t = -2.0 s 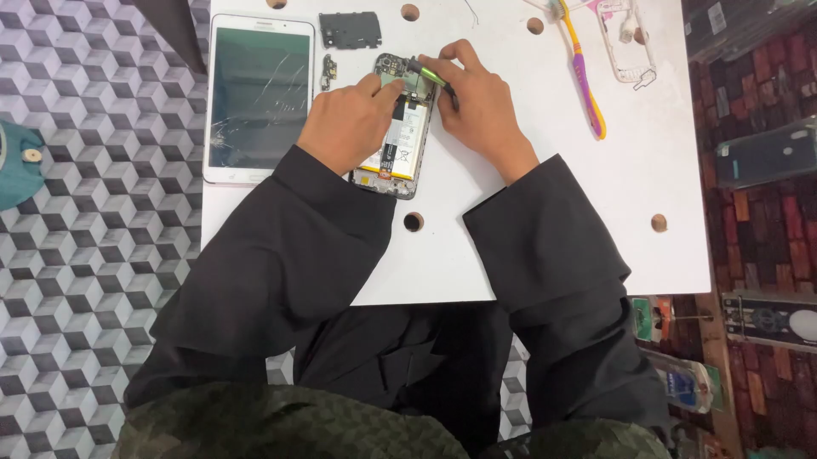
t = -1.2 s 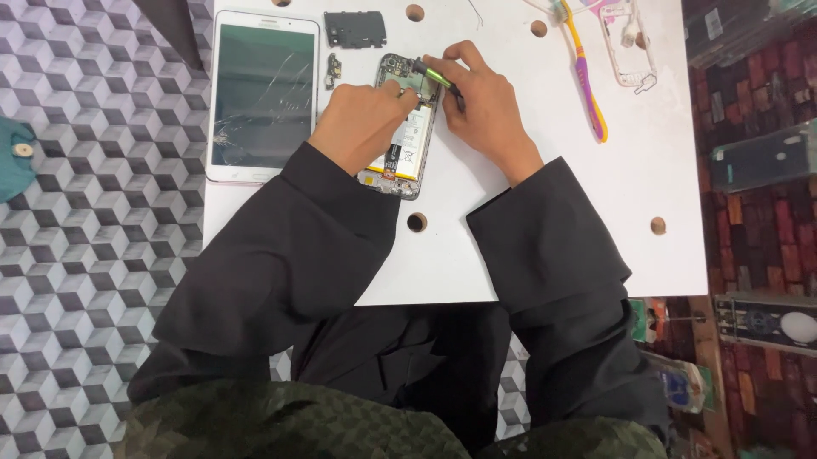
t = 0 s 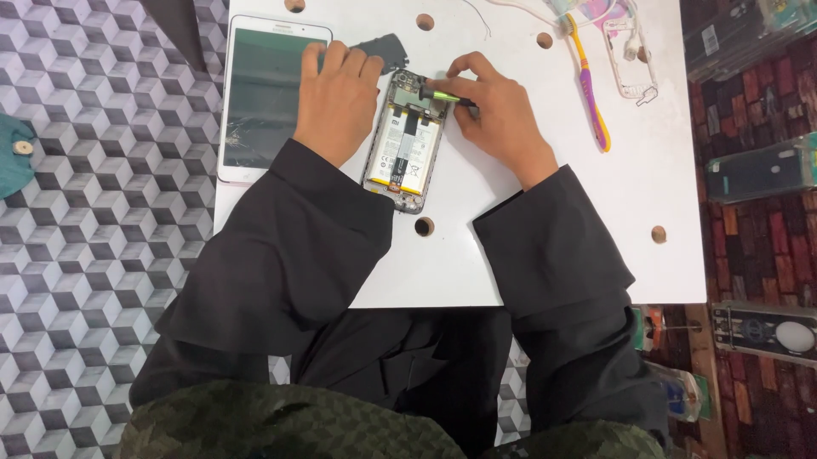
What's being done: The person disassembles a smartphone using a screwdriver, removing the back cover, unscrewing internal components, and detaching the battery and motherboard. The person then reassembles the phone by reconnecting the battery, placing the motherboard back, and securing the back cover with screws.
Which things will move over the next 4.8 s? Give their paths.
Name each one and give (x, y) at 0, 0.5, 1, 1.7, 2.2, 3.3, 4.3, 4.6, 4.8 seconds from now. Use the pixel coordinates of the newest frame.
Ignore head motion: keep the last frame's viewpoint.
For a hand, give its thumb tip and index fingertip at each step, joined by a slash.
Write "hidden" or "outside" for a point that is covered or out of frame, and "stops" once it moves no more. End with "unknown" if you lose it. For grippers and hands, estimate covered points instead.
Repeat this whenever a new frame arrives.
opened smartphone with exposed battery: (405, 143) (425, 154) stops
green and black screwdriver: (453, 99) (481, 104) (479, 100) (495, 88) (500, 78) stops
black plastic motherboard cover: (382, 54) (379, 62) (376, 54) (425, 95) (421, 73) (416, 72) (411, 96) stops
left hand: (373, 89)/(376, 62) (375, 93)/(376, 80) (350, 63)/(365, 48) (402, 88)/(419, 70) (395, 73)/(410, 55) (394, 76)/(407, 55) (385, 90)/(413, 62) stops
right hand: (463, 105)/(432, 87) (488, 104)/(475, 99) (483, 101)/(475, 97) (454, 100)/(458, 76) (470, 82)/(471, 81) (470, 104)/(473, 92) stops

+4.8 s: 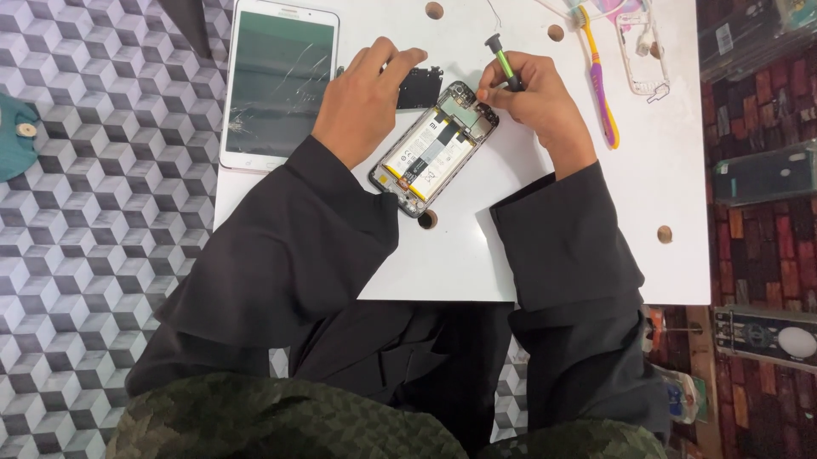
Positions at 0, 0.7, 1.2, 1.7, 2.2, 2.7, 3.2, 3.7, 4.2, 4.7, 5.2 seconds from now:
green and black screwdriver: (507, 68) (513, 61) (503, 65) (510, 56) (502, 66) (539, 62) (527, 74) (521, 75) (538, 46) (559, 29) (546, 31)
black plastic motherboard cover: (419, 88) (418, 86) (416, 84) (424, 82) (441, 108) (475, 95) (472, 107) (470, 108) stops
left hand: (390, 85)/(422, 54) (392, 81)/(420, 51) (390, 82)/(419, 50) (404, 70)/(425, 47) (433, 89)/(446, 56) (426, 104)/(443, 82) (440, 129)/(449, 98) (440, 131)/(445, 101) (387, 63)/(397, 43) (374, 84)/(401, 79) (385, 93)/(390, 94)
right hand: (480, 94)/(484, 90) (482, 93)/(488, 86) (476, 96)/(487, 88) (488, 63)/(489, 73) (467, 95)/(471, 84) (513, 95)/(512, 87) (509, 110)/(505, 103) (501, 112)/(500, 104) (511, 64)/(515, 68) (551, 27)/(544, 20) (524, 30)/(537, 18)

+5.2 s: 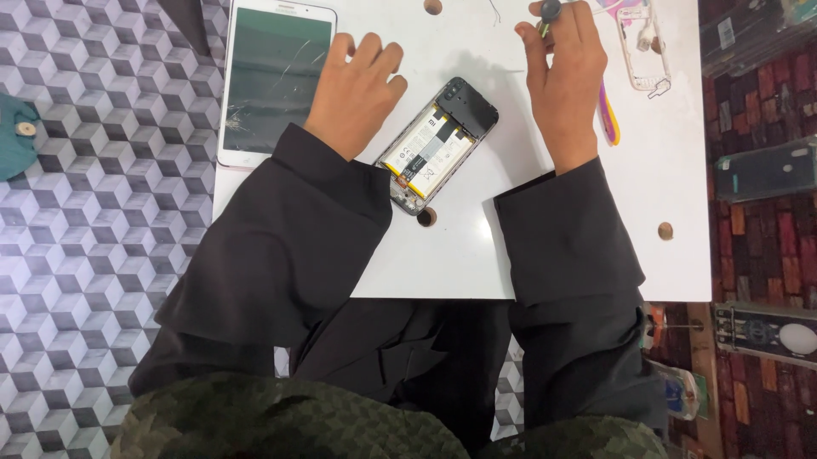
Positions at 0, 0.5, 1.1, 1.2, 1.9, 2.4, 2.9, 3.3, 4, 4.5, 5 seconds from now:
green and black screwdriver: (545, 24) (534, 32) (526, 25) (523, 30) (525, 34) (522, 34) (524, 32) (524, 32) (510, 30) (498, 34) (492, 28)
left hand: (383, 88)/(388, 89) (427, 87)/(426, 82) (443, 86)/(439, 82) (441, 82)/(437, 80) (448, 78)/(447, 72) (450, 69)/(446, 71) (448, 74)/(447, 72) (450, 77)/(449, 69) (455, 90)/(454, 82) (456, 99)/(458, 92) (452, 96)/(453, 91)
right hand: (522, 23)/(536, 11) (513, 24)/(529, 3) (513, 10)/(528, 12) (514, 14)/(520, 2) (531, 13)/(531, 2) (523, 17)/(525, 8) (523, 14)/(526, 4) (528, 12)/outside (514, 12)/(518, 8) (491, 23)/outside (481, 38)/outside

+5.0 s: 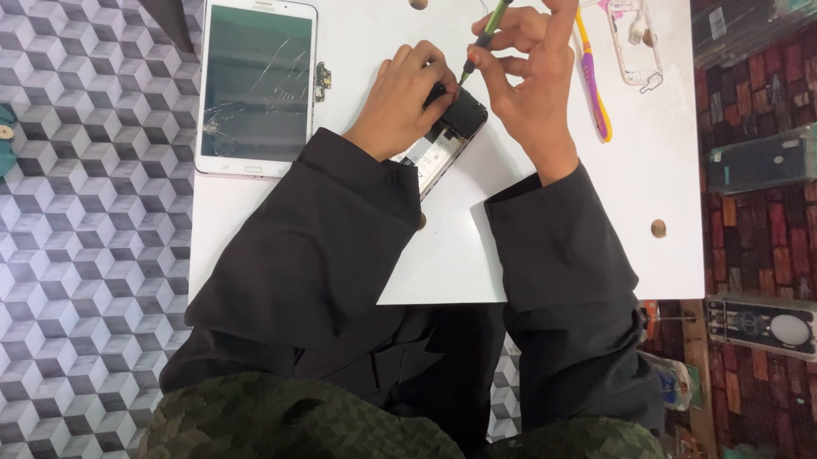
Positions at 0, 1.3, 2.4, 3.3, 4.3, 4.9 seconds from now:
green and black screwdriver: (486, 36) (489, 46) (495, 50) (485, 74) (480, 73) (515, 55)
left hand: (446, 101)/(447, 97) (444, 98)/(446, 91) (450, 100)/(445, 92) (447, 96)/(443, 89) (448, 102)/(443, 100) (451, 81)/(448, 74)
right hand: (475, 45)/outside (471, 58)/(535, 3) (485, 57)/outside (462, 106)/(465, 38) (476, 83)/(470, 32) (541, 11)/outside

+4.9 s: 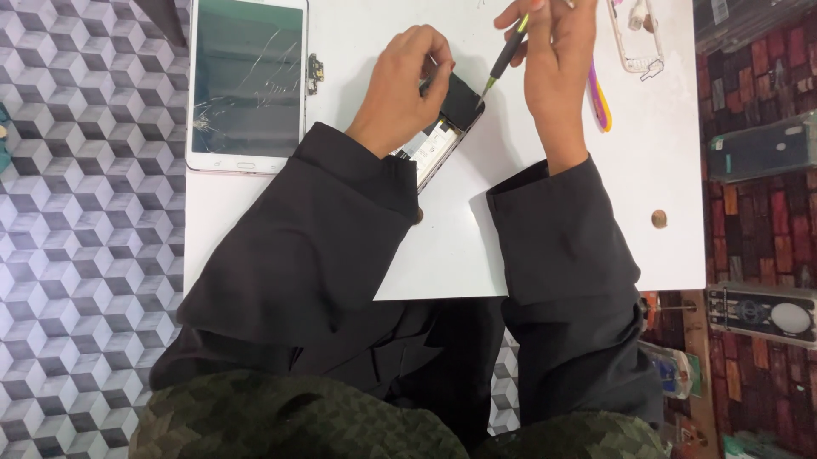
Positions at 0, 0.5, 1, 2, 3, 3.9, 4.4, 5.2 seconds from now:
green and black screwdriver: (512, 45) (510, 45) (511, 70) (481, 99) (475, 76) (503, 41) (498, 45) (494, 35)
left hand: (446, 72)/(443, 65) (447, 85)/(449, 79) (444, 93)/(449, 90) (447, 93)/(450, 86) (446, 81)/(445, 75) (446, 96)/(446, 91) stops
right hand: outside outside (486, 101)/(498, 71) (481, 114)/(487, 97) (468, 84)/(468, 63) (521, 23)/(497, 34) (511, 27)/(492, 37) (484, 27)/(481, 10)

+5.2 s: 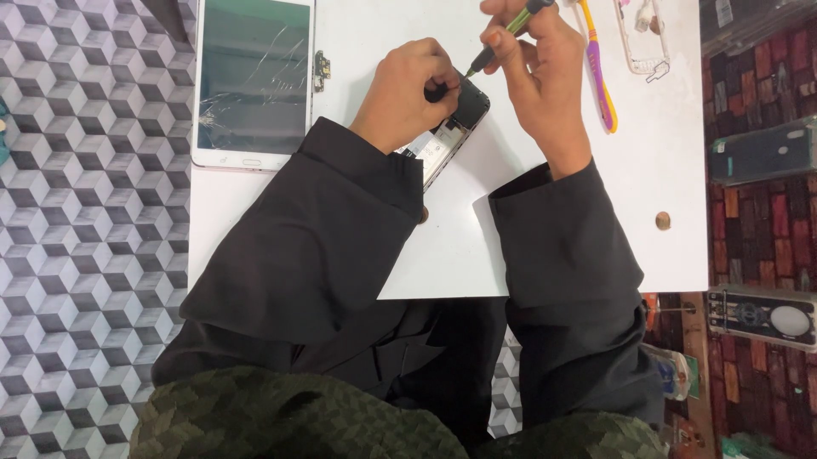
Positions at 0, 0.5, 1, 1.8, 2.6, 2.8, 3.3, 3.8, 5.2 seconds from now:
right hand: (492, 29)/(489, 12) (484, 32)/(485, 17) (481, 33)/(488, 15) (477, 37)/(482, 25) (477, 34)/outside (475, 34)/outside (474, 34)/outside (489, 28)/outside (470, 61)/(519, 6)

